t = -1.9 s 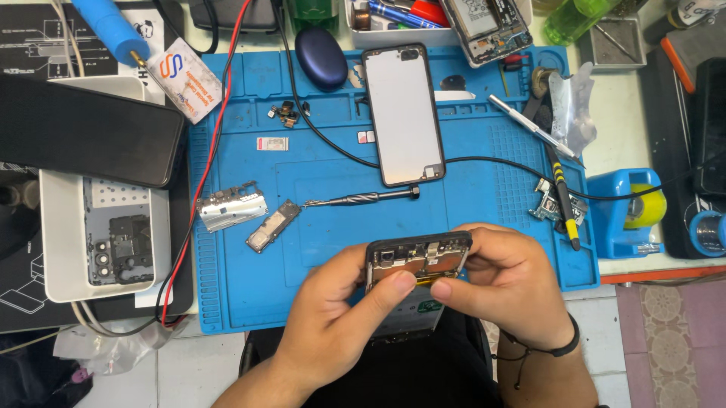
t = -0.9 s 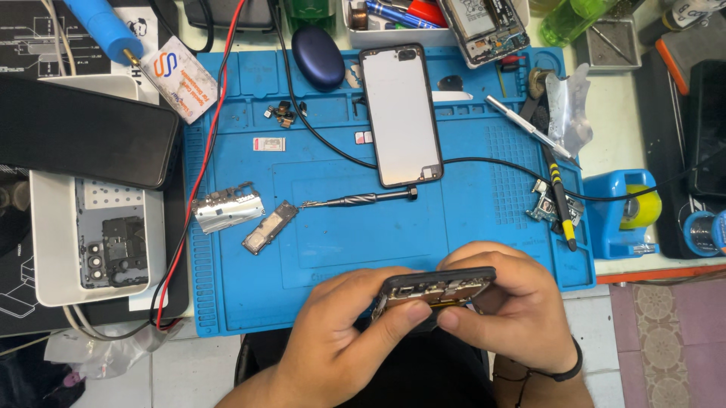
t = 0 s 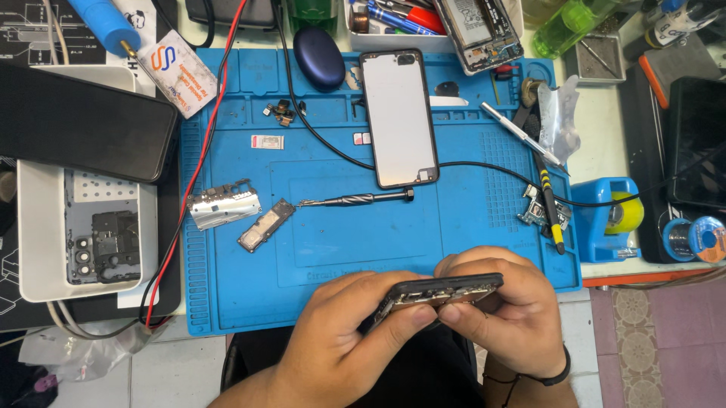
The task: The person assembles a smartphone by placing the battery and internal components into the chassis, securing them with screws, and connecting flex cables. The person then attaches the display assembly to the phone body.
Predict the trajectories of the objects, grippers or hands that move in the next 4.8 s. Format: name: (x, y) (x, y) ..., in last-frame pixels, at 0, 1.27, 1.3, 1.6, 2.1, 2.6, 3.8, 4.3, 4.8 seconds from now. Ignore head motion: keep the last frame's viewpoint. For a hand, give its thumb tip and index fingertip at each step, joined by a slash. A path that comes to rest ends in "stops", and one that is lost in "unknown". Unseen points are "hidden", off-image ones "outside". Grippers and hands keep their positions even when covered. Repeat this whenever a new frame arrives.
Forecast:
opened smartphone with exposed battery: (437, 296) (423, 290) (424, 290) (424, 290) (425, 291) (428, 291) (407, 279) (415, 246) (411, 257)
left hand: (425, 318)/(433, 291) (415, 297)/(425, 271) (414, 298)/(425, 272) (416, 296)/(426, 270) (413, 297)/(425, 274) (411, 305)/(422, 276) (392, 266)/(409, 246) (346, 273)/(318, 218) (381, 303)/(369, 264)
right hand: (447, 311)/(449, 293) (456, 294)/(449, 277) (456, 294)/(449, 277) (456, 289)/(450, 273) (446, 294)/(444, 281) (452, 303)/(442, 284) (412, 274)/(404, 242) (422, 296)/(423, 205) (433, 303)/(402, 224)

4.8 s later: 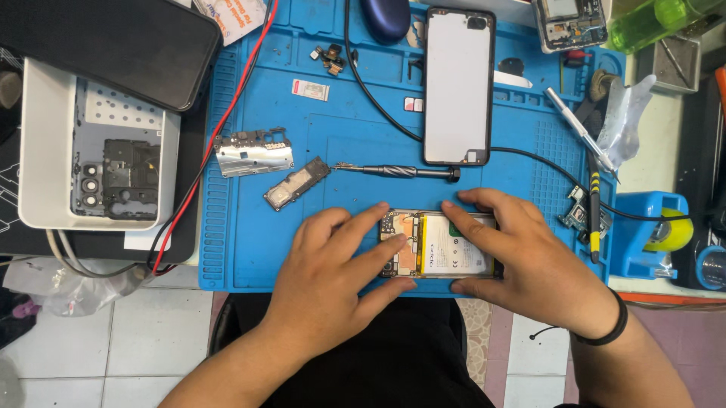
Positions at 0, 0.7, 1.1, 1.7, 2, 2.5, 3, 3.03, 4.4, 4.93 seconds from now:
opened smartphone with exposed battery: (442, 244) (442, 243) (441, 245) (442, 246) (442, 247) (440, 249) (438, 251) (439, 250) (431, 257) (428, 257)
left hand: (406, 287)/(399, 244) (422, 278)/(401, 229) (422, 274)/(401, 230) (421, 275)/(403, 233) (421, 277)/(404, 230) (423, 277)/(405, 229) (423, 278)/(405, 230) (424, 278)/(405, 230) (428, 286)/(406, 240) (425, 285)/(404, 244)
right hand: (454, 294)/(437, 208) (422, 217)/(431, 207) (419, 216)/(437, 210) (415, 217)/(439, 213) (414, 216)/(427, 213) (410, 218)/(433, 215) (411, 218)/(436, 215) (411, 219)/(437, 216) (438, 246)/(415, 224) (435, 253)/(416, 221)

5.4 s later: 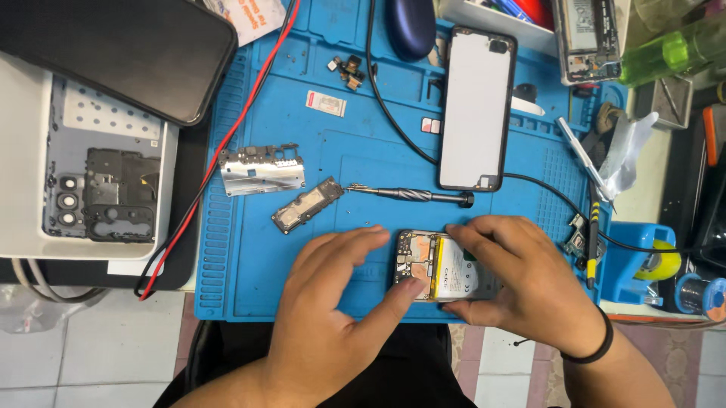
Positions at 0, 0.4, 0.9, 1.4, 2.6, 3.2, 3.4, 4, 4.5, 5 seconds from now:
opened smartphone with exposed battery: (451, 267) (464, 257) (487, 302) (501, 304) (520, 313) (522, 315) (523, 314) (534, 311) (469, 256) (459, 254)
left hand: (413, 288)/(383, 240) (467, 257)/(453, 231) (502, 300)/(491, 278) (511, 312)/(506, 286) (518, 322)/(518, 300) (516, 327)/(521, 303) (518, 327)/(523, 302) (527, 314)/(524, 283) (374, 252)/(350, 205) (386, 305)/(371, 277)
right hand: (454, 307)/(456, 230) (434, 278)/(506, 220) (506, 294)/(528, 282) (511, 295)/(533, 283) (527, 304)/(540, 272) (532, 314)/(539, 286) (533, 314)/(544, 287) (533, 301)/(541, 250) (478, 262)/(475, 220) (457, 262)/(459, 211)

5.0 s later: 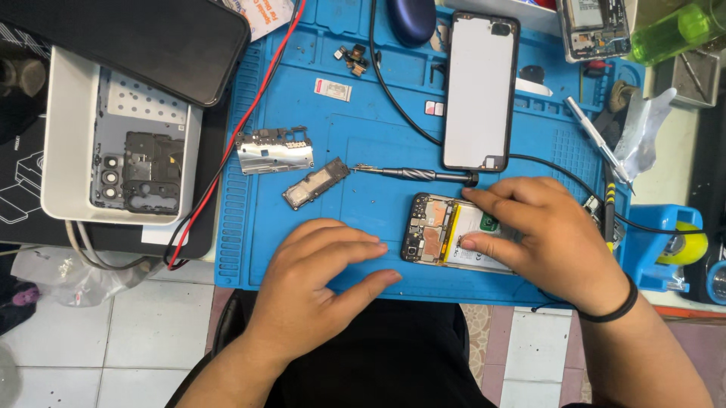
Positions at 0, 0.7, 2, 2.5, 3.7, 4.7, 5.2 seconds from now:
small black speaker module: (315, 182) (310, 185) (309, 106) stops
silver and black motherboard shield cover: (275, 151) (275, 151) (275, 151) (280, 156) (515, 221) (481, 242) (479, 248)
left hand: (392, 282)/(378, 254) (404, 300)/(372, 288) (405, 295)/(376, 284) (404, 292)/(375, 282) (399, 322)/(425, 303) (307, 223)/(281, 178) (364, 284)/(351, 256)
right hand: (466, 245)/(468, 194) (341, 179)/(332, 160) (330, 144)/(324, 124) (306, 165)/(305, 140) (534, 232)/(527, 201) (477, 288)/(482, 262) (475, 288)/(485, 216)

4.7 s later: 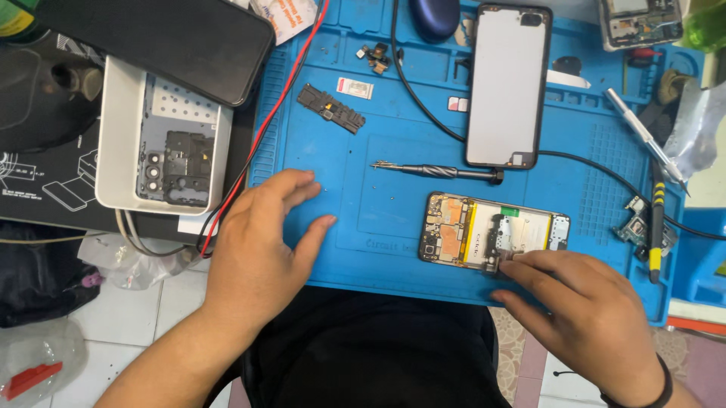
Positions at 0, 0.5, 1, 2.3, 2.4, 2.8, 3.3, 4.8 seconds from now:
silver and black motherboard shield cover: (507, 244) (505, 250) (502, 269) (446, 229) (445, 229) (445, 229) (451, 292) (445, 367)
left hand: (327, 219)/(302, 175) (381, 282)/(368, 253) (459, 308)/(446, 265) (441, 298)/(423, 243) (442, 299)/(426, 240) (446, 295)/(428, 236) (455, 308)/(447, 296) (446, 359)/(454, 353)
right hand: (503, 293)/(509, 265) (501, 293)/(512, 216) (481, 301)/(530, 228) (451, 275)/(444, 218) (450, 275)/(444, 218) (450, 263)/(451, 202) (485, 298)/(481, 264) (477, 384)/(473, 379)

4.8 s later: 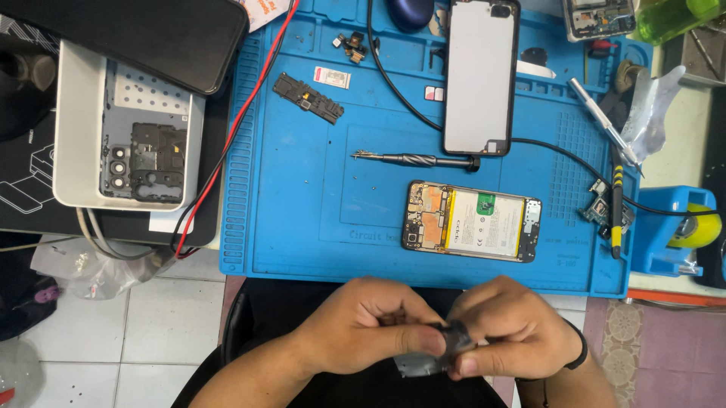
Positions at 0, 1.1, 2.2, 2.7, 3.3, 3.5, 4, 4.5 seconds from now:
silver and black motherboard shield cover: (431, 350) (443, 282) (427, 216) stops
silver precision screwdriver: (415, 160) (415, 160) (415, 160) (415, 160) (415, 160) (415, 160) (428, 164) (476, 255)
left hand: (432, 342)/(439, 337) (431, 295)/(432, 279) (430, 265)/(406, 222) (438, 268)/(411, 212) (447, 280)/(414, 209) (435, 278)/(404, 215) (370, 232)/(342, 200) (407, 266)/(382, 193)
right hand: (462, 364)/(458, 360) (442, 326)/(485, 256) (440, 259)/(444, 184) (433, 262)/(437, 198) (434, 247)/(431, 202) (445, 218)/(440, 179) (441, 179)/(440, 158) (508, 258)/(493, 250)

